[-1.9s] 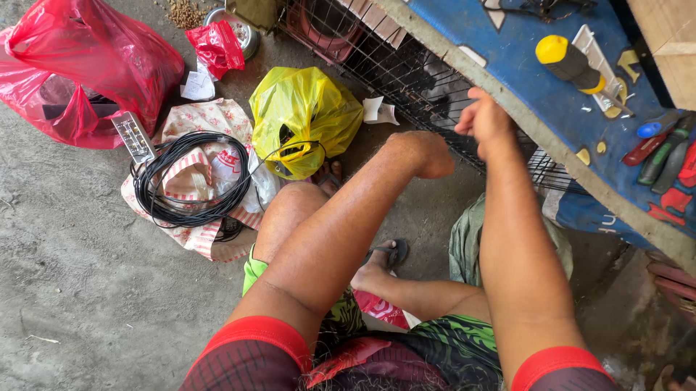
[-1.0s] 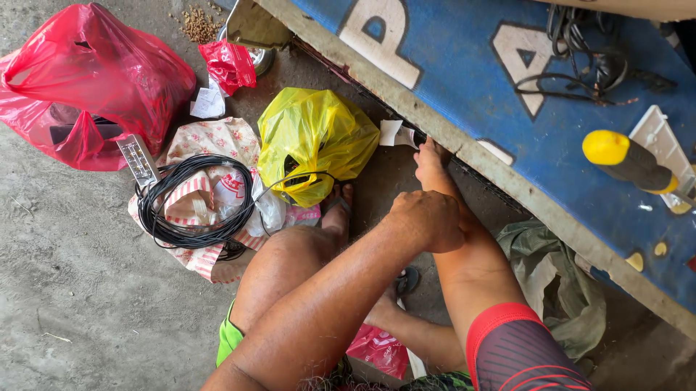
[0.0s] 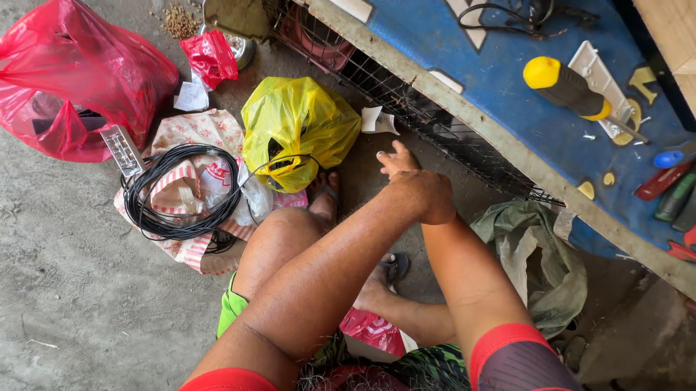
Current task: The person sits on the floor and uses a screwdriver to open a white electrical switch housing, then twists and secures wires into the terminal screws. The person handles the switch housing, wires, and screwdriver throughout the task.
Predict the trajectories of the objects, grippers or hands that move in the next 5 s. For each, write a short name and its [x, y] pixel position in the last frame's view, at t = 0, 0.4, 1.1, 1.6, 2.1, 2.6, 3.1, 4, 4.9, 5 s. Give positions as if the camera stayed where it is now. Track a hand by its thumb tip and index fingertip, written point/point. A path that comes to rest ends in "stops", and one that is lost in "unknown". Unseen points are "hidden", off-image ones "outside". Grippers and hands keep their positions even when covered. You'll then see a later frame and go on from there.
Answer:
yellow and gray screwdriver: [582, 99] [582, 99] [582, 99] [582, 99] [582, 99] [582, 99] [582, 99] [582, 99] [536, 152] [534, 146]
left hand: [439, 207]/[430, 200] [435, 206]/[430, 198] [448, 198]/[442, 182] [399, 195]/[394, 181] [364, 336]/[359, 319] [356, 379]/[347, 365] [371, 348]/[359, 335] [265, 224]/[264, 222] [509, 158]/[556, 126] [509, 154]/[548, 125]
right hand: [385, 150]/[405, 143] [395, 129]/[414, 111] [381, 261]/[383, 255] [498, 288]/[506, 273] [456, 302]/[468, 282] [432, 381]/[433, 368] [431, 294]/[434, 285] [573, 295]/[584, 289] [496, 324]/[498, 318] [500, 326]/[500, 320]

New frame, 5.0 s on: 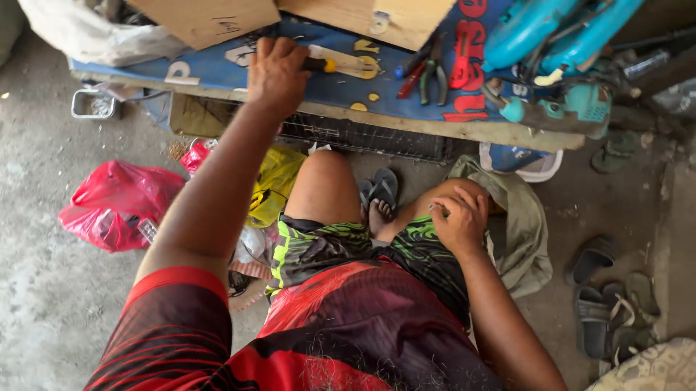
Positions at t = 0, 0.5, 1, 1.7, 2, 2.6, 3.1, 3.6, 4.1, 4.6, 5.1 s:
yellow and gray screwdriver: [319, 65] [394, 158] [408, 195] [405, 201] [405, 195] [407, 191] [420, 186] [420, 186] [418, 186] stops
left hand: [307, 75]/[308, 51] [380, 180]/[375, 165] [386, 172]/[391, 161] [361, 165]/[361, 167] [358, 163]/[359, 166] [357, 162]/[357, 164] [358, 154]/[360, 152] outside/[422, 375] outside/[406, 389] [386, 259]/[400, 243] [346, 209]/[347, 206]
right hand: [433, 206]/[434, 204] [406, 191]/[403, 171] [411, 199]/[406, 190] [419, 209]/[413, 200] [423, 208]/[414, 201] [424, 204]/[414, 197] [437, 197]/[423, 193] [440, 196]/[425, 191] [440, 197]/[426, 190] [440, 199]/[425, 193] [445, 198]/[430, 194]

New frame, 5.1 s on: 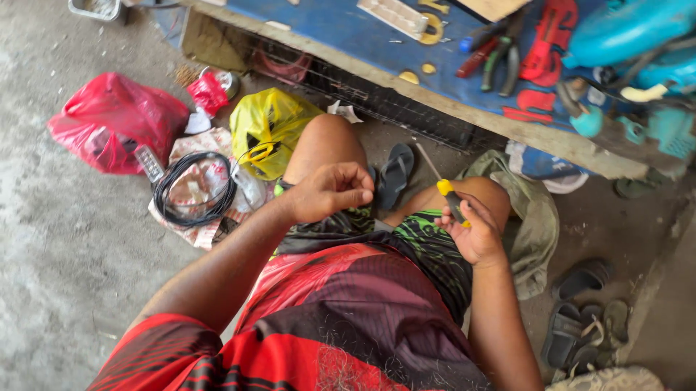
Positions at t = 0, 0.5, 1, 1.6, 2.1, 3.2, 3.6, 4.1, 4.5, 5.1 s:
yellow and gray screwdriver: [447, 191] [460, 173] [468, 155] [448, 161] [435, 160] [495, 194] [459, 244] [447, 307] [440, 297] [435, 297]
white switch housing with metal terminals: [149, 163] [149, 163] [149, 163] [113, 110] [87, 83] [461, 330] [393, 331] [383, 345] [375, 328] [379, 330]
left hand: [367, 198]/[368, 195] [363, 187]/[362, 178] [198, 120]/[188, 121] [159, 139]/[148, 143] [157, 129]/[163, 121] [412, 222]/[436, 259] [356, 203]/[385, 222] [350, 196]/[384, 200] [351, 195]/[383, 198] [360, 207]/[387, 193]
right hand: [468, 204]/[452, 196] [479, 184]/[467, 187] [487, 162]/[475, 174] [465, 166]/[454, 168] [443, 183]/[432, 170] [466, 212]/[461, 195] [454, 275]/[469, 239] [460, 337]/[473, 318] [451, 327]/[465, 307] [444, 326]/[457, 310]

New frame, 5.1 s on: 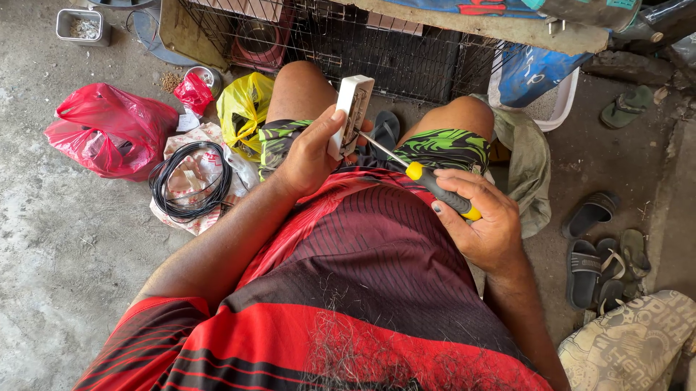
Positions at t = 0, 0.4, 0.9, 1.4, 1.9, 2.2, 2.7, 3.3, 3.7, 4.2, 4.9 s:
yellow and gray screwdriver: [421, 176] [423, 164] [415, 153] [417, 150] [414, 157] [406, 147] [407, 161] [398, 163] [395, 159] [401, 137] [395, 144]
white switch housing with metal terminals: [351, 116] [349, 117] [345, 121] [343, 118] [339, 120] [331, 115] [326, 112] [334, 112] [338, 112] [335, 96] [336, 119]
left hand: [336, 111]/[362, 106] [333, 109]/[362, 111] [341, 117]/[355, 108] [338, 135]/[351, 107] [346, 141]/[346, 108] [343, 136]/[340, 107] [341, 132]/[334, 100] [348, 133]/[342, 104] [348, 133]/[342, 104] [348, 124]/[343, 98] [344, 140]/[342, 118]
right hand: [435, 203]/[443, 181] [438, 185]/[458, 161] [441, 153]/[452, 132] [434, 168]/[459, 131] [430, 162]/[446, 137] [420, 160]/[447, 129] [428, 182]/[449, 158] [413, 184]/[434, 164] [410, 177]/[423, 151] [421, 150]/[434, 122] [412, 146]/[418, 135]

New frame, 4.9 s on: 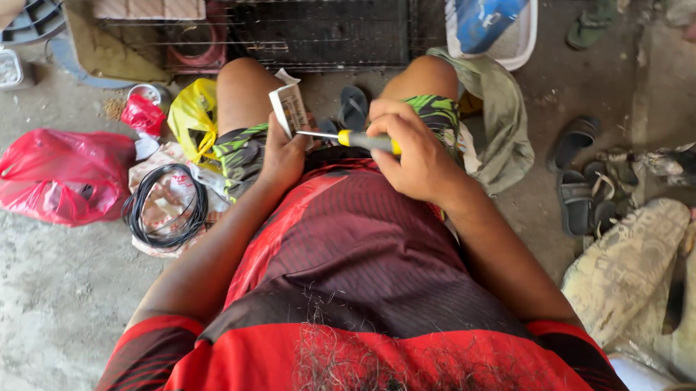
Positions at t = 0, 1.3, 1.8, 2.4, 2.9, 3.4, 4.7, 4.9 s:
yellow and gray screwdriver: [352, 139] [358, 179] [361, 222] [363, 198] [372, 194] [360, 178] [289, 153] [289, 155]
white switch housing with metal terminals: [291, 114] [277, 127] [262, 125] [262, 126] [270, 130] [285, 140] [277, 155] [279, 157]
left hand: [306, 134]/[298, 112] [300, 142]/[281, 115] [292, 143]/[266, 109] [290, 141]/[263, 113] [296, 147]/[271, 119] [298, 156]/[278, 128] [260, 169]/[262, 155] [260, 168]/[268, 154]
right hand: [370, 137]/[374, 123] [384, 184]/[386, 164] [390, 244]/[409, 204] [392, 214]/[395, 189] [400, 212]/[403, 181] [386, 175]/[388, 150] [294, 148]/[280, 114] [289, 151]/[277, 119]

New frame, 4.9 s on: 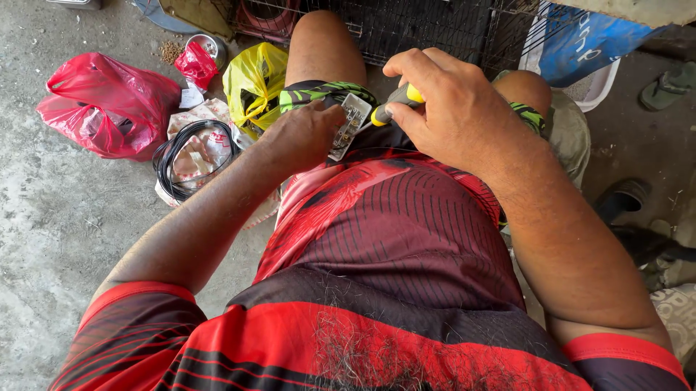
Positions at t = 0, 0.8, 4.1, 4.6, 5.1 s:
yellow and gray screwdriver: [388, 110] [382, 105] hidden outside outside
white switch housing with metal terminals: [348, 126] [346, 128] outside stops
left hand: [328, 133]/[337, 121] [327, 136]/[335, 126] outside outside outside

